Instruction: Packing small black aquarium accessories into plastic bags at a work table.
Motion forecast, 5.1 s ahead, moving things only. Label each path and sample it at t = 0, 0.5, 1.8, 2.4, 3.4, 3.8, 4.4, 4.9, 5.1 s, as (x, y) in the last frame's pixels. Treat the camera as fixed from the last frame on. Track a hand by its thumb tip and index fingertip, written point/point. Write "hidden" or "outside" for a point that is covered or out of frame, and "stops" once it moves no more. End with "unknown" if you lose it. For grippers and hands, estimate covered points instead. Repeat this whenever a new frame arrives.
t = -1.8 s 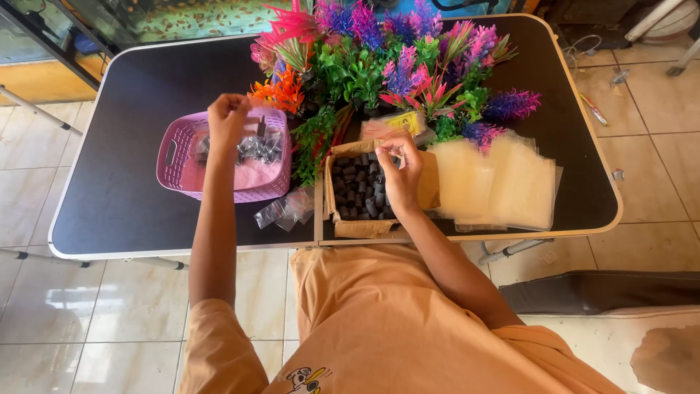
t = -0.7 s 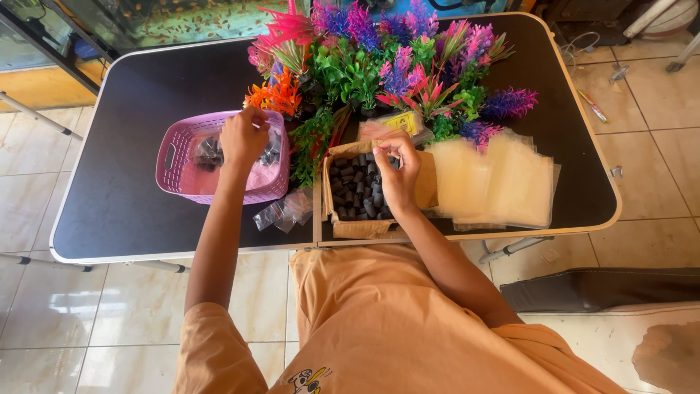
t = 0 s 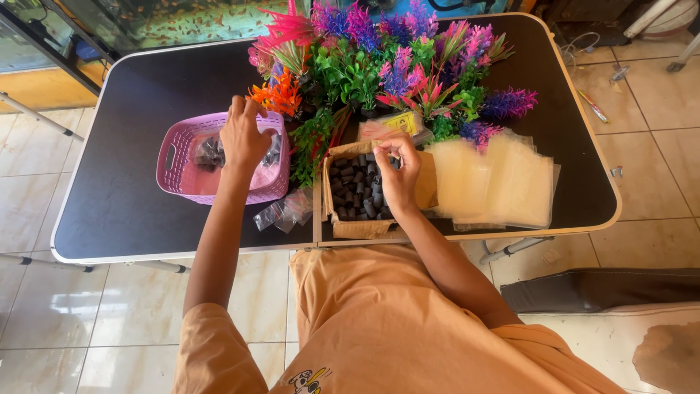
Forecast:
small clear zip bag: hidden hidden hidden hidden (373, 128) (372, 151) (373, 152) (369, 158) (368, 158)
left hand: (273, 131)/(261, 116) (278, 151)/(280, 136) (264, 112)/(266, 113) (374, 128)/(374, 120) (381, 118)/(383, 113) (383, 163)/(380, 148) (374, 155)/(378, 148) (380, 160)/(378, 154) (380, 160)/(377, 154)
right hand: (375, 148)/(380, 149) (375, 147)/(379, 149) (343, 187)/(339, 181) (343, 188)/(344, 179) (372, 160)/(367, 153) (382, 147)/(380, 144) (380, 149)/(380, 146) stops

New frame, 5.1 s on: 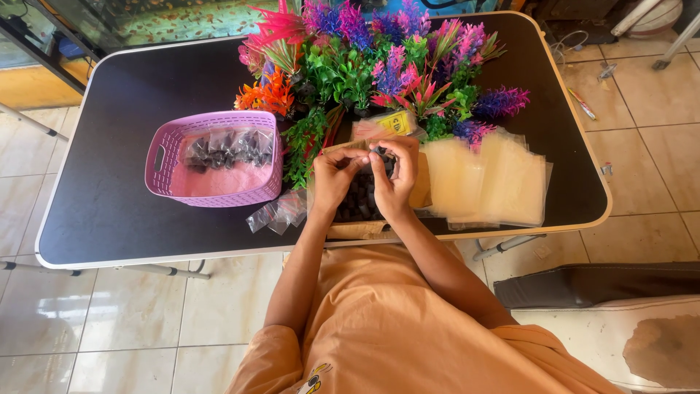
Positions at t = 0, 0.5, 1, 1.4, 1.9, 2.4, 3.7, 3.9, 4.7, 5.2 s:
small clear zip bag: (362, 156) (359, 158) (359, 156) (357, 158) (357, 156) (358, 153) (365, 150) (363, 145) (366, 137) (365, 138)
small black cylindrical piece: (377, 150) (374, 149) (364, 150) (362, 153) (364, 152) (362, 151) (366, 157) (363, 153) (360, 141) (364, 144)
left hand: (374, 158)/(371, 153) (375, 159)/(360, 152) (375, 160)/(361, 148) (371, 161)/(362, 148) (374, 162)/(364, 145) (374, 159)/(362, 143) (361, 152)/(356, 139) (352, 145)/(348, 137) stops
right hand: (372, 151)/(378, 142) (374, 150)/(380, 141) (370, 152)/(371, 140) (362, 152)/(360, 142) (369, 152)/(361, 141) (372, 148)/(360, 140) (380, 145)/(379, 132) (358, 155)/(366, 125) (358, 152)/(367, 135) (358, 153)/(370, 136)

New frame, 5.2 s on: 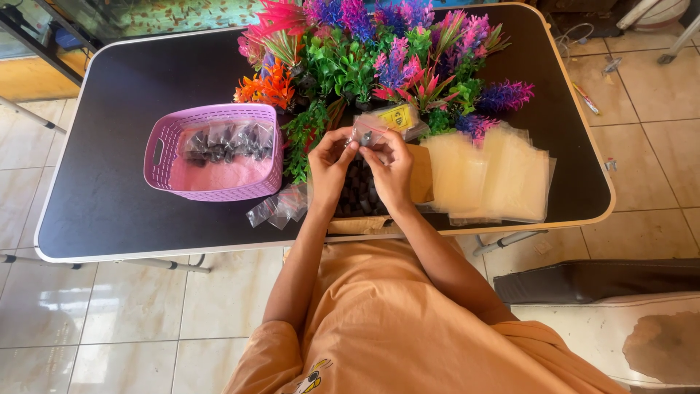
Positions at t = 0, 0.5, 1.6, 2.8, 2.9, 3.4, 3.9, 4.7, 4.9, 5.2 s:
small clear zip bag: (367, 131) (369, 136) (360, 139) (360, 144) (359, 144) (361, 141) (359, 145) stops
left hand: (359, 143)/(354, 130) (369, 149)/(363, 130) (354, 141)/(358, 135) (361, 145)/(362, 144) (360, 145)/(362, 144) (359, 144)/(357, 141) (357, 146)/(357, 146) stops
right hand: (360, 147)/(372, 130) (366, 145)/(378, 130) (364, 143)/(366, 143) (360, 146)/(360, 144) (360, 146)/(360, 144) (365, 142)/(365, 142) (359, 149)/(359, 146) stops

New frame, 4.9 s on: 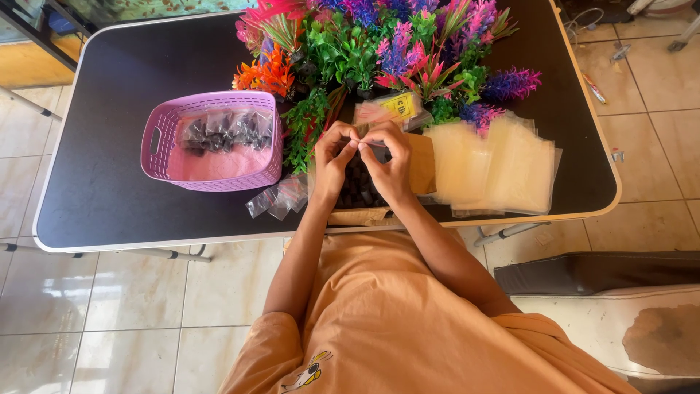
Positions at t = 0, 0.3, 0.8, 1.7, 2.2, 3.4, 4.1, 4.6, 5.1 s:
small clear zip bag: (359, 139) (359, 137) (361, 137) (362, 137) (364, 137) (246, 110) (249, 115) hidden hidden
left hand: (357, 141)/(360, 142) (355, 139)/(357, 140) (357, 139)/(358, 135) (357, 136)/(357, 137) (356, 136)/(356, 138) (242, 92)/(242, 93) (256, 110)/(240, 91) (270, 129)/(271, 119) (253, 94)/(247, 90)

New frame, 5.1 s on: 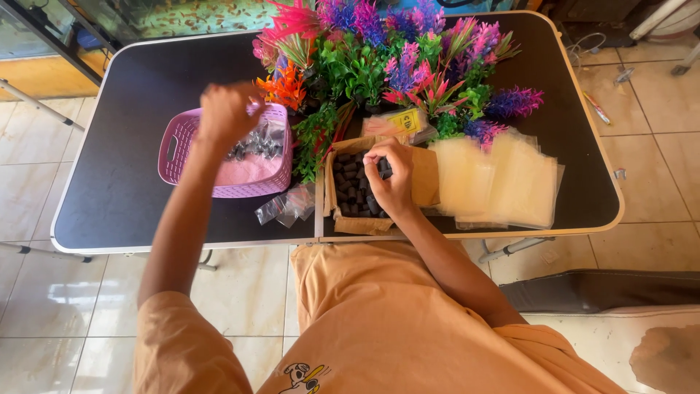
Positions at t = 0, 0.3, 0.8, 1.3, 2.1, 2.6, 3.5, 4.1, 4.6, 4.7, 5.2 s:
small clear zip bag: hidden hidden hidden hidden hidden hidden (367, 118) (375, 129) (370, 132) (370, 134) (361, 128)
left hand: (267, 106)/(262, 101) (216, 40)/(211, 45) (300, 195)/(300, 188) (306, 205)/(302, 204) (372, 124)/(373, 118) (388, 121)/(392, 122) (361, 110)/(372, 103) (364, 123)/(368, 118) (378, 136)/(365, 117) (380, 138)/(362, 122) (366, 127)/(359, 108)
right hand: (366, 155)/(365, 159) (366, 153)/(365, 158) (359, 185)/(356, 173) (358, 180)/(355, 172) (360, 179)/(359, 173) (359, 183)/(359, 173) (370, 181)/(357, 176) (369, 170)/(358, 174) (361, 178)/(360, 171) stops

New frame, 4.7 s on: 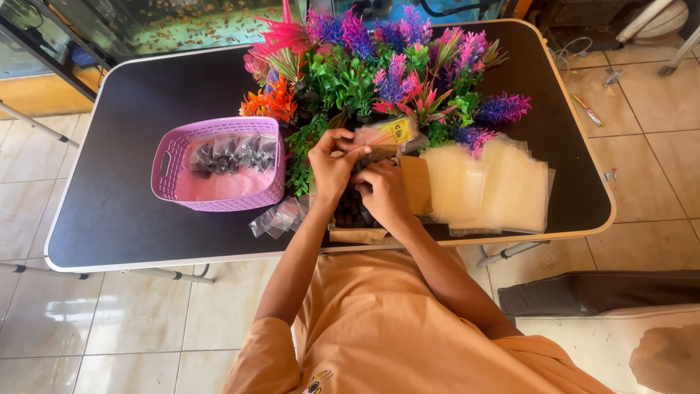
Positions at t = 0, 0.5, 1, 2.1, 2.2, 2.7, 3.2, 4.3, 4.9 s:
small clear zip bag: (362, 146) (353, 140) (357, 155) (366, 160) (367, 159) (368, 150) (368, 151) (371, 159) (371, 160)
left hand: (372, 149)/(353, 134) (358, 138)/(349, 121) (367, 151)/(355, 129) (376, 167)/(373, 134) (377, 166)/(371, 134) (376, 157)/(368, 129) (365, 150)/(343, 121) (368, 152)/(367, 148) (371, 155)/(370, 156)
right hand: (357, 187)/(356, 183) (357, 189)/(353, 178) (365, 168)/(370, 168) (382, 159)/(379, 159) (383, 159)/(380, 157) (375, 161)/(381, 136) (364, 168)/(370, 146) (363, 164)/(372, 158) (373, 161)/(375, 160)

